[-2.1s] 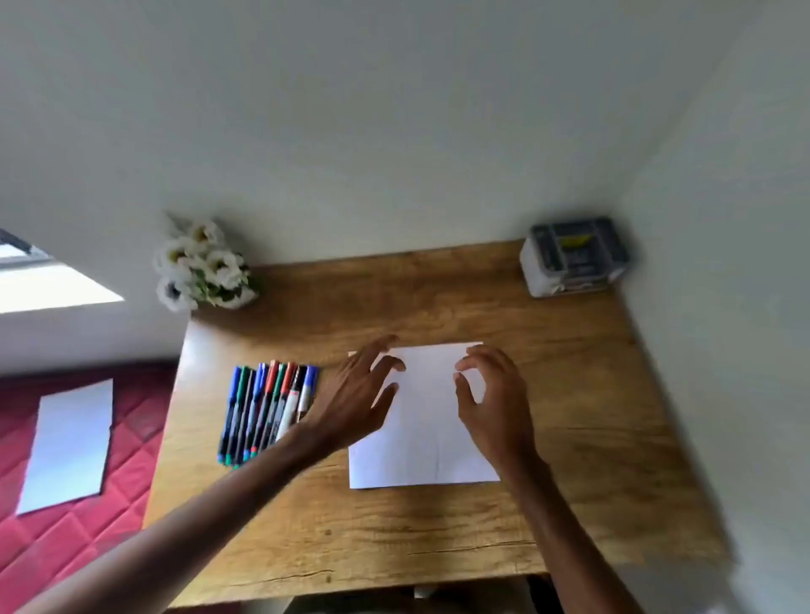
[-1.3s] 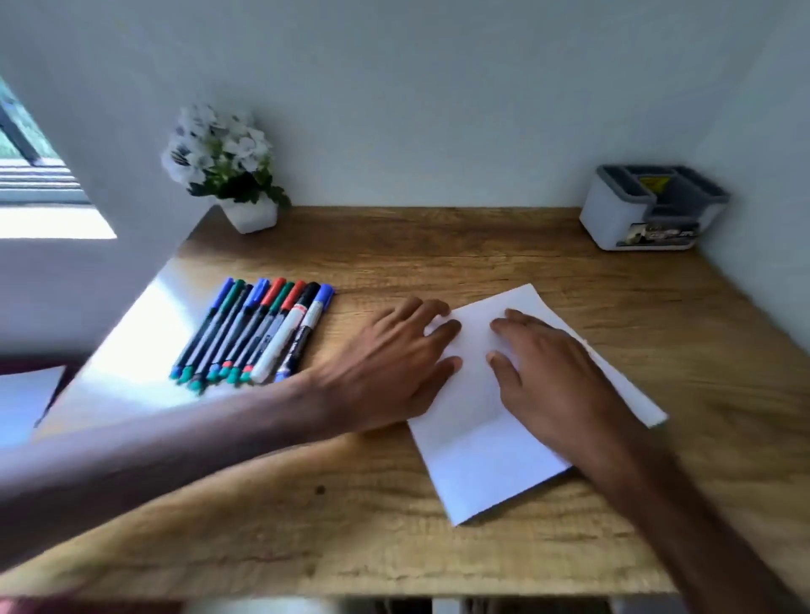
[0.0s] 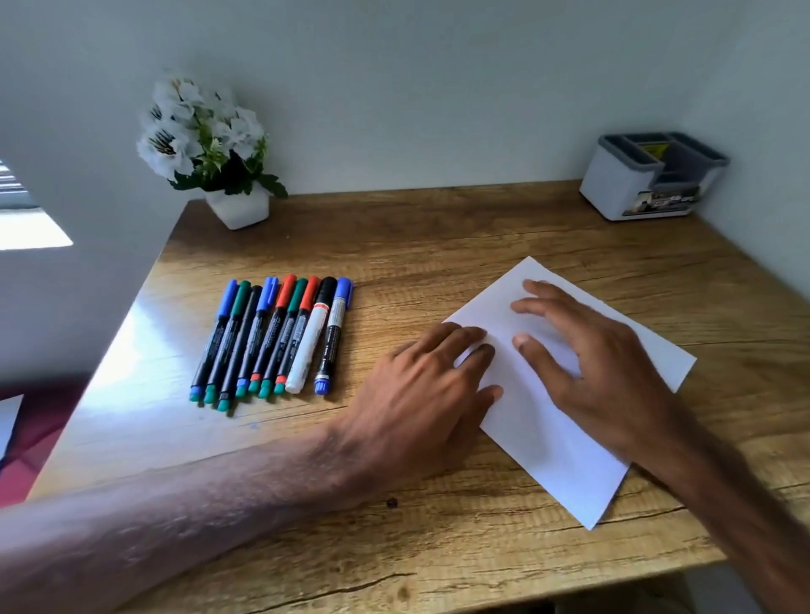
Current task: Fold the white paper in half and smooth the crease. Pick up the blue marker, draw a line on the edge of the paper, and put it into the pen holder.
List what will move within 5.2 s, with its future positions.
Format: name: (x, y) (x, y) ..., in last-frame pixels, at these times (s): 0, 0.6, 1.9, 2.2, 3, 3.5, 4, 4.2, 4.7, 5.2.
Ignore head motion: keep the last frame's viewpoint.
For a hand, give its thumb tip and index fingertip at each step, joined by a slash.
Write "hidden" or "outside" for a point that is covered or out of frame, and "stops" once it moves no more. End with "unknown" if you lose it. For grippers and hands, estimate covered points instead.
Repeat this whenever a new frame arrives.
white paper: (557, 384) (557, 384) (567, 388) (574, 372) stops
blue-capped permanent marker: (333, 335) (338, 340) (528, 298) (536, 298) (507, 290) (505, 309) (507, 311) (511, 309) (547, 279) (589, 276)
left hand: (494, 388)/(478, 351) (518, 422)/(512, 357) (498, 408)/(477, 366) (534, 450)/(529, 397) (448, 304)/(448, 280) (470, 314)/(463, 282) (461, 321)/(465, 291) (456, 319)/(465, 286) (480, 334)/(461, 326) (495, 412)/(484, 338)
right hand: (517, 338)/(509, 302) (355, 325)/(320, 306) (503, 298)/(510, 297) (519, 296)/(501, 289) (506, 301)/(495, 276) (491, 312)/(476, 267) (487, 321)/(476, 280) (479, 322)/(474, 279) (556, 277)/(516, 266) (538, 261)/(517, 266)

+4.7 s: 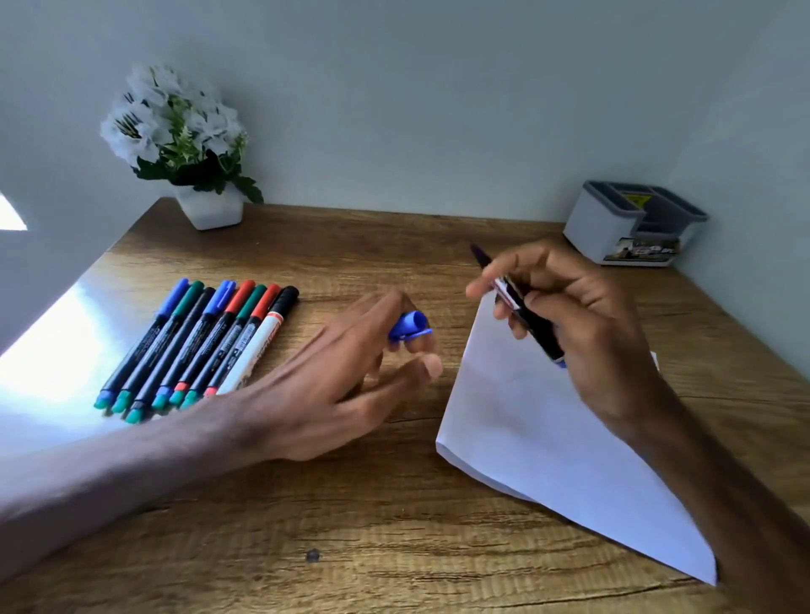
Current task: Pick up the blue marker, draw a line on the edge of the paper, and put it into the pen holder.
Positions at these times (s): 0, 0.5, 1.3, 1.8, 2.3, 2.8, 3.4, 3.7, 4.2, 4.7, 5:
blue-capped permanent marker: (521, 308) (563, 308) (525, 398) (548, 405) (545, 421) (538, 420) (538, 412) (537, 409) (537, 401) (536, 395) (552, 382)
left hand: (441, 353)/(423, 345) (451, 446)/(447, 361) (440, 456)/(427, 376) (441, 458)/(444, 370) (439, 459)/(431, 379) (438, 459)/(434, 376) (439, 457)/(434, 376) (438, 452)/(434, 372) (439, 450)/(437, 372) (437, 449)/(448, 364) (437, 444)/(444, 363)
right hand: (529, 303)/(487, 285) (511, 282)/(488, 286) (458, 414)/(450, 396) (469, 435)/(476, 436) (461, 455)/(466, 447) (455, 457)/(460, 452) (456, 446)/(462, 443) (457, 442)/(464, 442) (456, 430)/(464, 432) (457, 423)/(466, 428) (473, 398)/(482, 404)

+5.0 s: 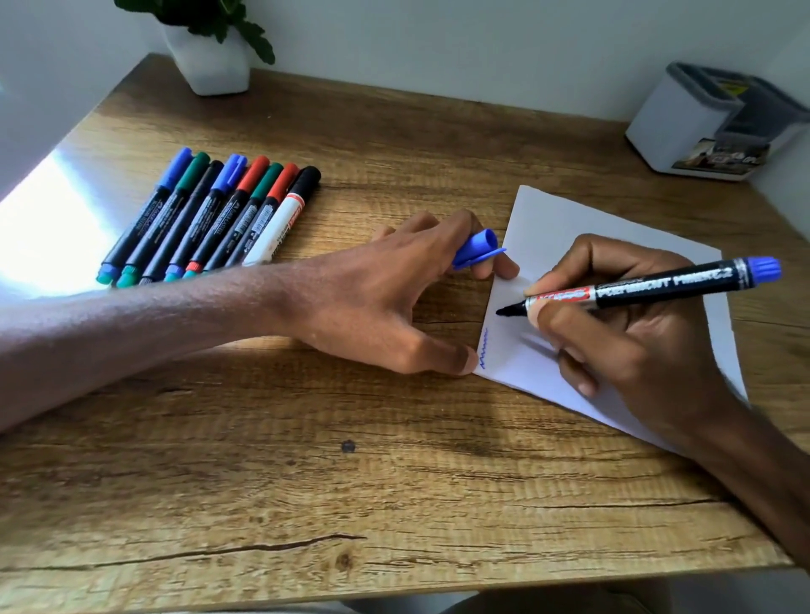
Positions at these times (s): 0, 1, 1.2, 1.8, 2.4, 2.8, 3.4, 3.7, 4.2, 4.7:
white paper: (610, 317) (610, 317) (610, 317) (610, 317) (610, 317) (610, 317) (600, 328) (596, 335) stops
blue-capped permanent marker: (637, 290) (642, 280) (603, 281) (604, 278) (604, 214) (680, 148) outside (774, 63) (730, 85) (746, 76)
left hand: (485, 352)/(498, 265) (470, 248)/(493, 226) (475, 256)/(502, 227) (495, 273)/(503, 257) (531, 215)/(536, 197) (760, 69)/(726, 86) (591, 263)/(606, 231) stops
right hand: (532, 305)/(541, 312) (580, 268)/(568, 244) (553, 273)/(553, 253) (543, 286)/(548, 267) (656, 208)/(638, 189) (671, 159)/(694, 103) outside (773, 73)/(773, 69) (733, 99)/(746, 82) (761, 80)/(795, 49)

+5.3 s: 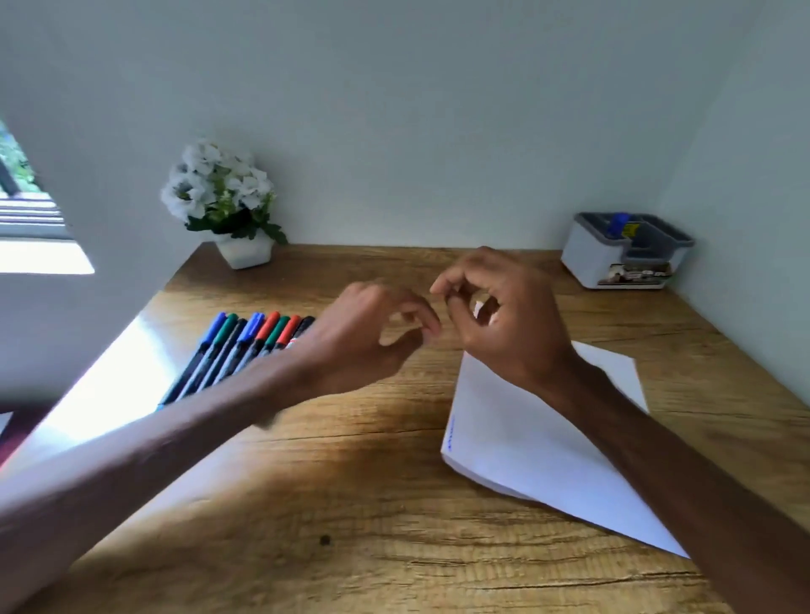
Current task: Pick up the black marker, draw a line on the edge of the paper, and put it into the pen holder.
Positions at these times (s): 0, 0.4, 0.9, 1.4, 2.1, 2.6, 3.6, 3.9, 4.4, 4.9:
white marker with black cap: (299, 334) (299, 334) (289, 361) (349, 358) (413, 319) (437, 339) (440, 357) (456, 346) (450, 355) (477, 320)
left hand: (421, 334)/(441, 326) (312, 322)/(324, 318) (325, 334)/(308, 311) (382, 335)/(371, 333) (372, 320)/(376, 300) (402, 352)/(403, 328) (416, 364)/(424, 333) (409, 355)/(418, 324) (412, 357)/(421, 323) (375, 326)/(387, 332)
right hand: (454, 294)/(441, 291) (419, 342)/(408, 338) (413, 343)/(404, 339) (417, 329)/(407, 328) (414, 325)/(403, 309) (411, 346)/(398, 323) (424, 363)/(420, 353) (421, 350)/(415, 343) (415, 355)/(412, 351) (480, 315)/(455, 313)

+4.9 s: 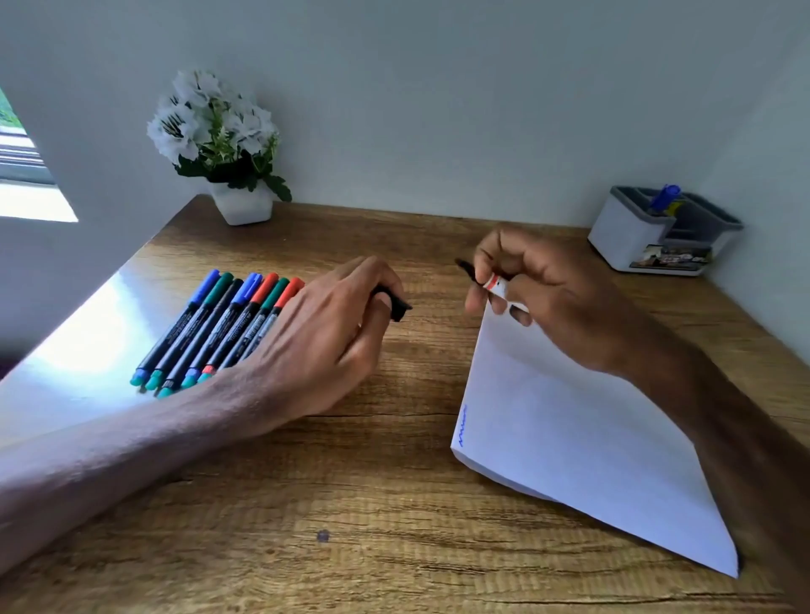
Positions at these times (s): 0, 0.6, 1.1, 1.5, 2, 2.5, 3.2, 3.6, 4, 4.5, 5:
white marker with black cap: (509, 291) (574, 337) (553, 348) (562, 355) (552, 373) (547, 380) (542, 380) (541, 376) (539, 372) (541, 367) (544, 360)
left hand: (386, 293)/(399, 301) (432, 327)/(404, 347) (443, 351)/(431, 371) (453, 446)/(471, 372) (468, 454)/(475, 367) (468, 453)/(475, 369) (463, 453)/(473, 375) (463, 453)/(473, 374) (465, 454)/(476, 377) (466, 454)/(474, 378) (459, 458)/(473, 373)
right hand: (507, 288)/(480, 283) (514, 324)/(484, 315) (504, 329)/(494, 337) (499, 355)/(495, 340) (480, 400)/(484, 402) (475, 410)/(479, 411) (472, 414)/(476, 413) (474, 409)/(475, 410) (471, 399)/(478, 403) (472, 390)/(479, 396) (474, 382)/(480, 391)

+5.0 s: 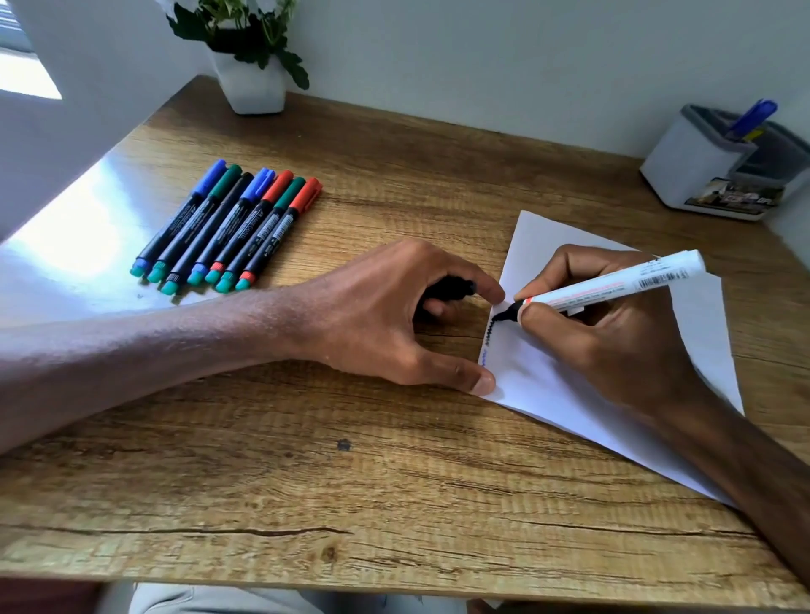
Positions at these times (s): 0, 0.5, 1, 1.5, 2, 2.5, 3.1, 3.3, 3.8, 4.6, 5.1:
white paper: (611, 352) (611, 352) (611, 352) (611, 352) (611, 352) (611, 352) (611, 352) (611, 352) (611, 352) (631, 357) (628, 361)
white marker with black cap: (601, 287) (601, 281) (640, 256) (629, 257) (643, 255) (621, 272) (602, 261) (630, 255) (695, 184) outside outside
left hand: (495, 383)/(513, 298) (505, 386)/(522, 296) (489, 286)/(487, 295) (470, 327)/(480, 302) (453, 264)/(462, 244) (456, 277)/(471, 251) (480, 270)/(497, 255) (509, 262)/(525, 263) (596, 162)/(596, 164) (625, 301)/(636, 287) (628, 305)/(639, 288)
right hand: (515, 307)/(520, 317) (520, 299)/(521, 308) (560, 253)/(557, 240) (557, 254)/(549, 242) (568, 254)/(564, 239) (546, 277)/(545, 261) (561, 264)/(550, 255) (588, 259)/(574, 249) (682, 190)/(677, 158) outside outside

